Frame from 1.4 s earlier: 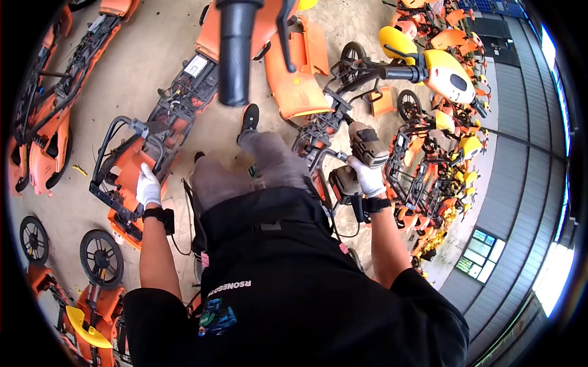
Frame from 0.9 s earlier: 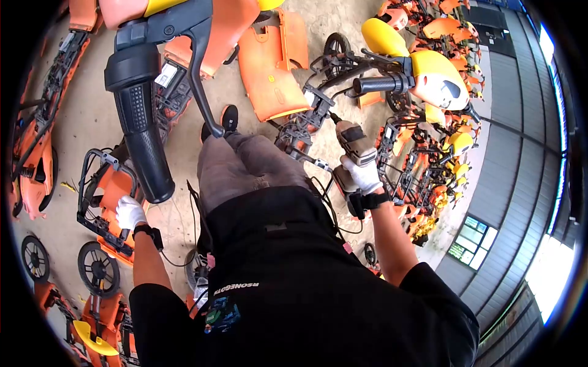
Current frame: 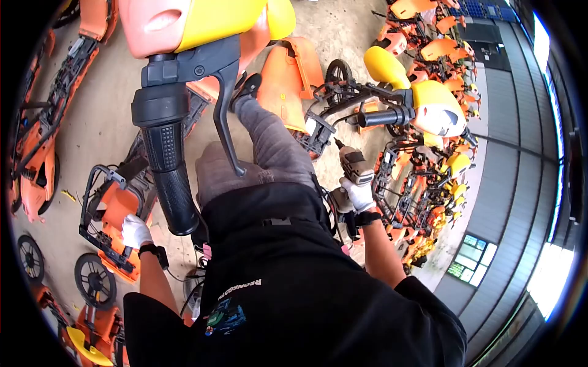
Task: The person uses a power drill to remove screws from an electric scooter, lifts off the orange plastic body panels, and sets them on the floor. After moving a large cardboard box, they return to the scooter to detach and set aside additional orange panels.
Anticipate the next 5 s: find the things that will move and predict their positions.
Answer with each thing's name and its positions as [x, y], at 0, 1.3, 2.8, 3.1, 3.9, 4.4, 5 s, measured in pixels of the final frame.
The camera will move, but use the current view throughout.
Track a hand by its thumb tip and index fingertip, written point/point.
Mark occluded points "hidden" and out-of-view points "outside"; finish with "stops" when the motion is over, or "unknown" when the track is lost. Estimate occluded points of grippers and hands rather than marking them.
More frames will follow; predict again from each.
cordless power drill: [355, 174] [292, 134] [220, 111] [224, 107] [217, 106] [221, 99] [222, 105]
partly dismantled electric scooter: [188, 115] [150, 141] [136, 145] [147, 138] [154, 134] [156, 132] [160, 132]
left hand: [128, 213]/[132, 219] [128, 210]/[129, 214] [128, 211]/[130, 209] [128, 215]/[130, 213] [128, 216]/[130, 214] [131, 222]/[126, 220] [136, 228]/[131, 224]
right hand: [342, 180]/[345, 166] [298, 160]/[297, 145] [215, 115]/[218, 117] [219, 113]/[221, 114] [210, 106]/[212, 108] [216, 102]/[218, 104] [215, 108]/[217, 108]

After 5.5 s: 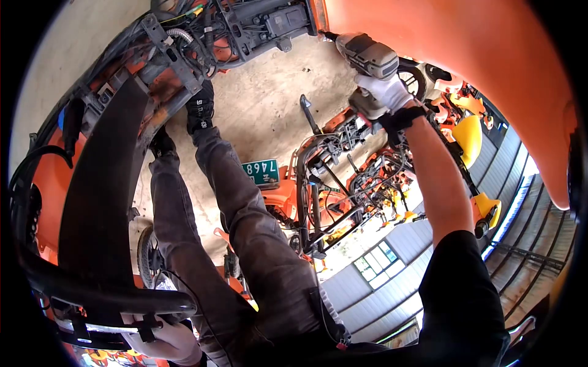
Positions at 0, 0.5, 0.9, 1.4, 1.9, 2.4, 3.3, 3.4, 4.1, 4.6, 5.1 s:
cordless power drill: [369, 68] [375, 61] [375, 66] [375, 67] [364, 77] outside outside outside outside outside outside
partly dismantled electric scooter: [216, 40] [215, 39] [215, 40] [214, 39] [206, 33] [188, 16] [191, 13] [192, 13] [192, 11] [197, 20] [189, 18]
left hand: [135, 310]/[127, 297] [145, 304]/[130, 304] [145, 303]/[130, 304] [144, 305]/[129, 305] [142, 316]/[115, 298] [135, 312]/[130, 299] [130, 309]/[133, 303] [130, 310]/[133, 302] stops
right hand: [357, 77]/[356, 67] [362, 71]/[362, 69] [363, 71]/[365, 79] [364, 72]/[364, 75] [351, 88]/[352, 83] outside outside outside outside outside outside

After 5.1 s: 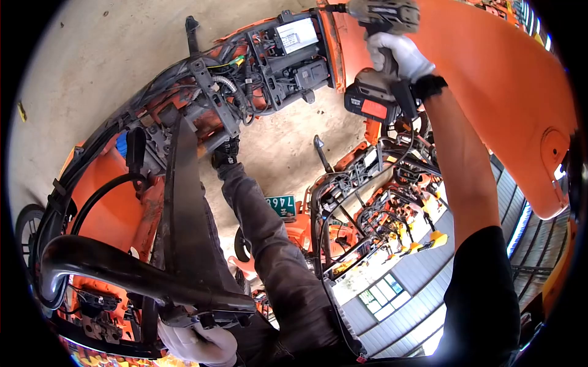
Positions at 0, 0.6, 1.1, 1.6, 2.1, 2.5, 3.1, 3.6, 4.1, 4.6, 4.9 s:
cordless power drill: [384, 46] [375, 102] [326, 150] [330, 128] [317, 144] stops
orange slotted body panel: [478, 73] [478, 73] [478, 73] [478, 73] [478, 73] [478, 73] [478, 73] [478, 73] [501, 157] [496, 116] [481, 96]
partly dismantled electric scooter: [246, 78] [249, 81] [257, 94] [230, 93] [218, 87] [218, 87] [243, 99] [299, 246] [322, 205] [335, 164] [331, 142]
left hand: [190, 315]/[180, 308] [191, 319]/[180, 309] [186, 330]/[164, 313] [175, 316]/[158, 309] [167, 316]/[145, 307] [160, 314]/[137, 302] [166, 331]/[139, 316] [229, 312]/[212, 302] [253, 269]/[206, 253] [237, 269]/[213, 257] [236, 271]/[212, 261]
right hand: [372, 39]/[374, 48] [353, 106]/[354, 91] [314, 143]/[322, 133] [326, 114]/[337, 112] [308, 132]/[312, 132] [301, 132]/[309, 132] [279, 145]/[289, 146] [376, 176]/[381, 171] [532, 218]/[543, 203] [526, 180]/[528, 170] [509, 162]/[511, 155]

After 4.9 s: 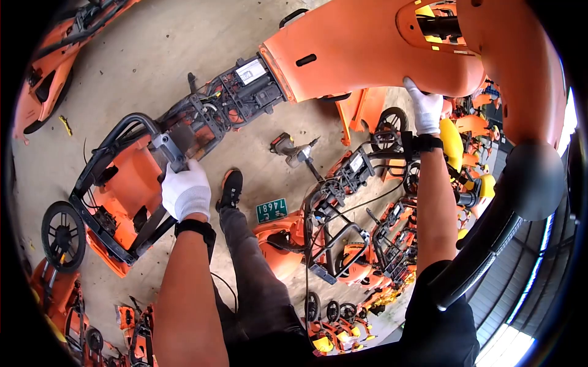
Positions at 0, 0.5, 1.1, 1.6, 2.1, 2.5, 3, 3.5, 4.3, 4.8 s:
partly dismantled electric scooter: [228, 99] [220, 102] [225, 106] [222, 107] [224, 108] [210, 109] [201, 116] [205, 116] stops
right hand: [407, 77]/[411, 73] [384, 82]/[399, 82] [396, 93]/[403, 85] [399, 107]/[408, 91] [455, 56]/[462, 47] [444, 79]/[453, 60] [456, 64]/[443, 65] [460, 74]/[445, 72] [371, 93]/[392, 82] [372, 81]/[383, 75]

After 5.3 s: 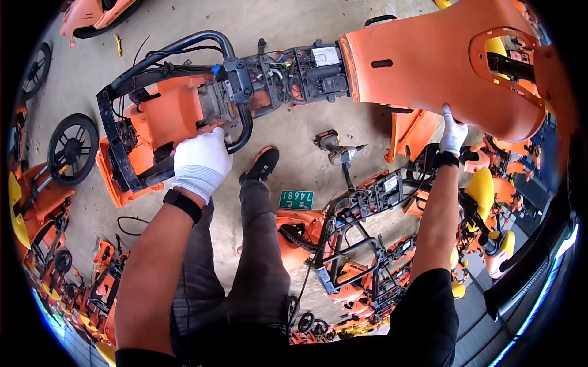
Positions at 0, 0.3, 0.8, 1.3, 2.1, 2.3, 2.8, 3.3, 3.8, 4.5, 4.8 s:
orange slotted body panel: [436, 73] [364, 52] [386, 41] [354, 21] [220, 1] [225, 11] outside [317, 17] [348, 108] [445, 160] [410, 138]
partly dismantled electric scooter: [287, 77] [280, 82] [276, 75] [286, 67] [278, 59] [276, 63] [294, 63] [282, 90] [269, 76] [301, 70] [302, 69]
right hand: [446, 105]/[452, 103] [371, 47]/[389, 63] [383, 54]/[388, 57] outside outside outside outside [494, 132]/[484, 110] [458, 185]/[450, 176] [476, 157]/[476, 162] [435, 153]/[433, 154]

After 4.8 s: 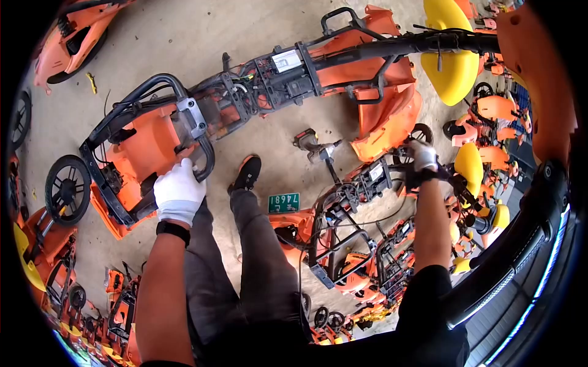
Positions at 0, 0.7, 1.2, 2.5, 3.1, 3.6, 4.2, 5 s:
partly dismantled electric scooter: [255, 86] [246, 79] [250, 79] [264, 76] [258, 70] [260, 77] [270, 80] [267, 76]
left hand: [199, 171]/[189, 168] [198, 171]/[190, 172] [199, 173]/[194, 173] [194, 181]/[191, 178] [197, 178]/[194, 174] [200, 178]/[193, 171] [200, 180]/[195, 173] [200, 176]/[198, 175]
right hand: [411, 138]/[409, 139] [363, 111]/[369, 115] [409, 77]/[416, 85] [398, 86]/[397, 85] [410, 130]/[401, 128] [481, 319]/[473, 255] [540, 248]/[530, 240] [422, 89]/[422, 92]

